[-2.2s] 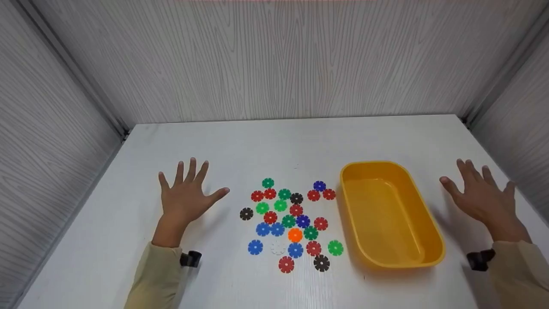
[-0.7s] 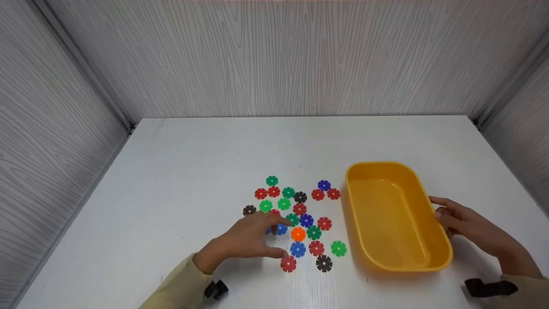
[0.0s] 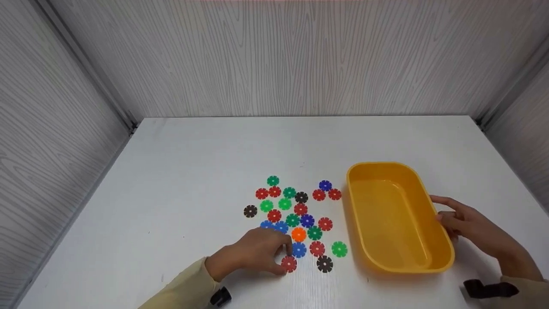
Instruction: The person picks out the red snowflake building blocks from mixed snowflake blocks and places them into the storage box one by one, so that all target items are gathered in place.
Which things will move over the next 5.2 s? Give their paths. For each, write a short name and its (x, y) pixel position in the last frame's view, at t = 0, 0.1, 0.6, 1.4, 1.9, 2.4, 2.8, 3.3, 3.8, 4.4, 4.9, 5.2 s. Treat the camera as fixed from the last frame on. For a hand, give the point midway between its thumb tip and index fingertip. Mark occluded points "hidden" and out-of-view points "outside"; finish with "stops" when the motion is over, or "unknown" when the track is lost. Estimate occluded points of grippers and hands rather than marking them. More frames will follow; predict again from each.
red snowflake block: (289, 264) (289, 264) (290, 266) (293, 267) (304, 239) (340, 217) (375, 217) (388, 219) (372, 245) stops
left hand: (286, 261) (286, 262) (286, 263) (290, 264) (300, 236) (335, 211) (369, 212) (382, 214) (365, 213) (322, 226) (315, 241) (315, 245)

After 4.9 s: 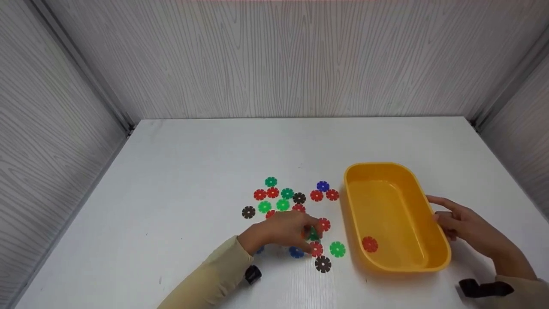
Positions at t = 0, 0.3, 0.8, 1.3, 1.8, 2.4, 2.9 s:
red snowflake block: (316, 249) (316, 249) (315, 249) (315, 249) (317, 249) (318, 235) (323, 221)
left hand: (313, 241) (314, 245) (313, 246) (313, 246) (315, 246) (316, 229) (321, 216)

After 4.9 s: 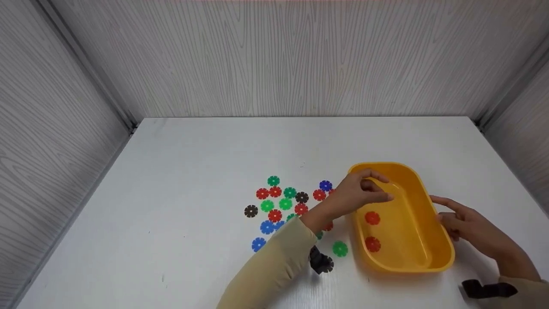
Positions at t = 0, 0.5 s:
left hand: (386, 186) (348, 179)

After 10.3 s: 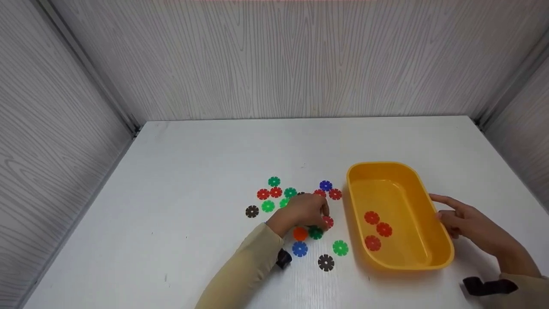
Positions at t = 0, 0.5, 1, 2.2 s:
red snowflake block: (327, 222) (329, 222) (326, 219) (343, 198)
left hand: (324, 220) (326, 219) (328, 217) (344, 193)

